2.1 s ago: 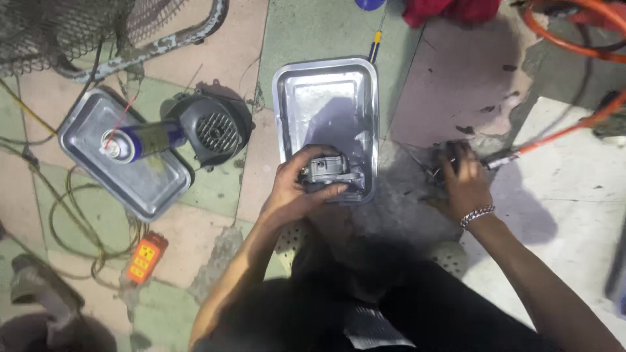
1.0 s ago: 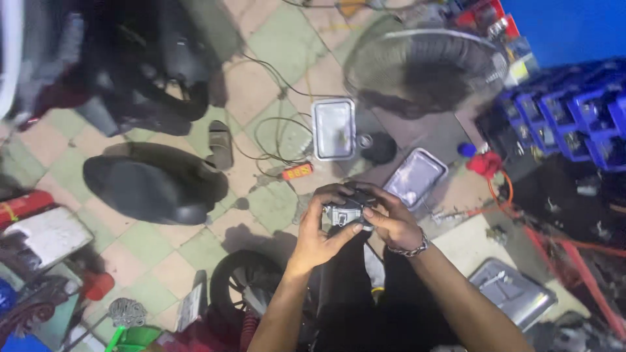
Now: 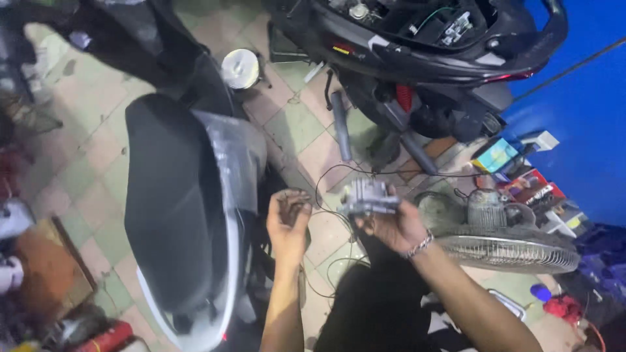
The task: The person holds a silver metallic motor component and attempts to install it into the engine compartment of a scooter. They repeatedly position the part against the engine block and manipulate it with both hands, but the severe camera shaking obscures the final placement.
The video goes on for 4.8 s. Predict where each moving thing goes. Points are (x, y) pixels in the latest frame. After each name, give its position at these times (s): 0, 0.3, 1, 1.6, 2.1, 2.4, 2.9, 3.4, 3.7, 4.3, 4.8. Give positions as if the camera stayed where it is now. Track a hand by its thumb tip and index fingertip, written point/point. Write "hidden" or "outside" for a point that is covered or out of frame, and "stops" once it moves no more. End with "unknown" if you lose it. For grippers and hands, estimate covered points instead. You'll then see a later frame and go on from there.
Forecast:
silver metal fuel pump: (370, 198) (338, 56) outside outside outside outside outside outside outside outside outside
left hand: (310, 205)/(297, 194) (253, 81)/(256, 90) outside outside outside outside outside outside outside outside outside
right hand: (389, 182)/(363, 195) (363, 40)/(339, 57) outside outside outside outside outside outside outside outside (332, 1)/(334, 4)

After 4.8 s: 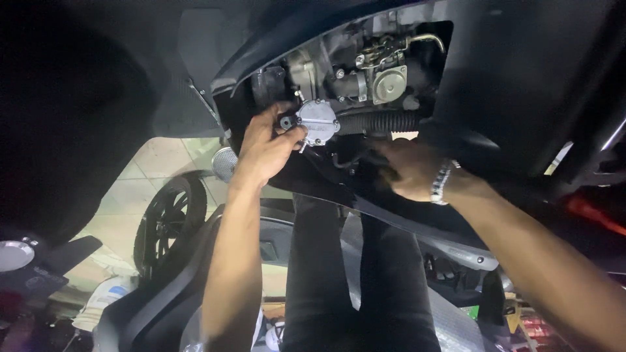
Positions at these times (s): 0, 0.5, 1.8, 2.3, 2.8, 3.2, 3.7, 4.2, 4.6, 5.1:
silver metal fuel pump: (316, 122) (322, 135) (331, 132) (329, 132) (328, 130) (330, 129) (335, 132) (341, 134) stops
left hand: (305, 130)/(299, 108) (311, 136)/(297, 111) (331, 124)/(323, 116) (330, 120)/(322, 121) (328, 121)/(320, 115) (327, 118)/(321, 118) (329, 127)/(327, 122) (339, 134)/(319, 111) (325, 126)/(321, 109) (321, 125)/(326, 109)
right hand: (385, 175)/(375, 152) (380, 161)/(386, 132) (390, 146)/(386, 146) (380, 144)/(383, 141) (422, 148)/(430, 153) (419, 154)/(421, 156) (380, 147)/(389, 154) (356, 136)/(352, 130) (369, 135)/(356, 123) (367, 134)/(357, 121)

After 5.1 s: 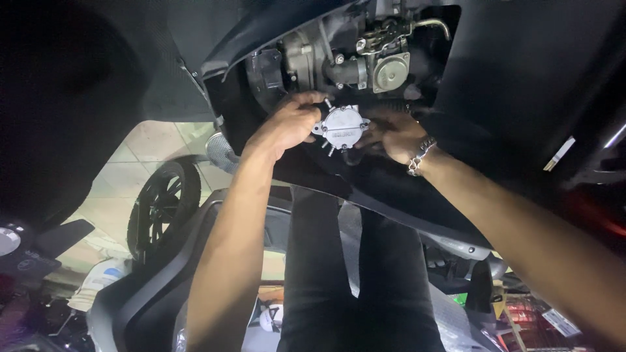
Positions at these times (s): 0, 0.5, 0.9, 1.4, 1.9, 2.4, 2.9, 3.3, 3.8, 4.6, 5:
left hand: (322, 115)/(327, 98) (320, 110)/(324, 97) (324, 109)/(323, 96) (328, 112)/(331, 107) (329, 113)/(333, 109) (330, 109)/(332, 102) (332, 116)/(327, 103) (331, 108)/(328, 104) (324, 107)/(327, 104) (326, 140)/(327, 134) (326, 141)/(330, 134)
right hand: (368, 125)/(358, 111) (367, 125)/(356, 112) (377, 114)/(358, 122) (355, 117)/(353, 122) (354, 117)/(354, 126) (352, 121)/(353, 126) (357, 119)/(354, 126) (358, 116)/(355, 115) (353, 113)/(354, 107) (357, 117)/(356, 120) (354, 120)/(357, 105)

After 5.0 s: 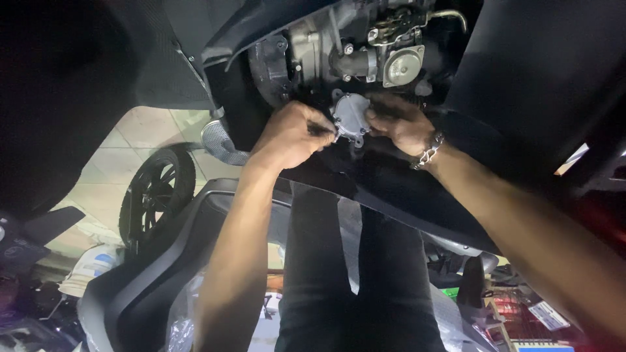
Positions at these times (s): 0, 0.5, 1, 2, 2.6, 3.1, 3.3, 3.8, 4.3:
silver metal fuel pump: (351, 115) (343, 117) (341, 115) (365, 117) (379, 112) (371, 113) (370, 112) (360, 113) (360, 118)
left hand: (333, 139)/(336, 131) (316, 116)/(323, 108) (319, 113)/(321, 100) (322, 108)/(308, 95) (331, 126)/(328, 113) (337, 119)/(334, 112) (337, 117)/(332, 111) (329, 126)/(325, 121) (327, 127)/(325, 131)
right hand: (361, 116)/(364, 100) (359, 111)/(358, 96) (384, 100)/(364, 91) (371, 112)/(369, 109) (401, 109)/(384, 113) (382, 118)/(377, 113) (381, 119)/(372, 115) (347, 116)/(361, 116) (348, 119)/(352, 113)

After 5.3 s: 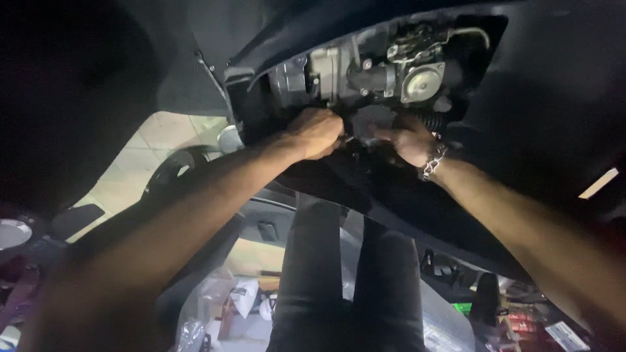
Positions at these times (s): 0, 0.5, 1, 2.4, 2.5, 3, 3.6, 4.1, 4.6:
left hand: (340, 144)/(333, 140) (338, 143)/(327, 144) (337, 144)/(330, 142) (332, 133)/(340, 134) (330, 130)/(332, 132) (338, 133)/(341, 131) (342, 141)/(343, 133) (343, 142)/(341, 125) (343, 133)/(342, 123)
right hand: (362, 132)/(373, 140) (374, 130)/(386, 137) (360, 136)/(366, 140) (367, 132)/(368, 132) (366, 129)/(373, 144) (374, 129)/(368, 123) (386, 133)/(367, 133) (391, 140)/(369, 127) (371, 136)/(356, 127)

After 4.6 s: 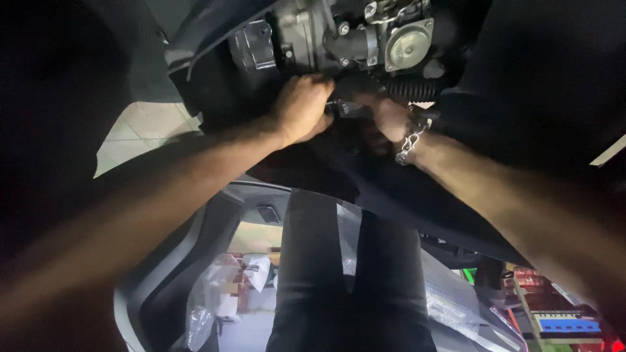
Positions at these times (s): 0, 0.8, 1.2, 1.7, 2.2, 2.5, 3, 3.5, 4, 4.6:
silver metal fuel pump: (356, 95) (356, 90) (356, 90) (368, 92) (366, 95) (358, 93) (356, 92) (360, 102) (358, 108) (363, 115)
left hand: (330, 109)/(328, 98) (318, 112)/(324, 93) (322, 106)/(330, 88) (350, 119)/(347, 119) (351, 133)/(348, 133) (332, 124)/(331, 109) (327, 116)/(326, 84) (383, 109)/(351, 92) (368, 123)/(350, 88) (384, 94)/(357, 102)
right hand: (363, 108)/(347, 100) (369, 102)/(347, 94) (389, 90)/(377, 93) (356, 105)/(380, 91) (364, 108)/(377, 89) (374, 122)/(377, 118) (402, 148)/(406, 147) (427, 120)/(433, 106) (427, 146)/(426, 131) (422, 161)/(421, 141)

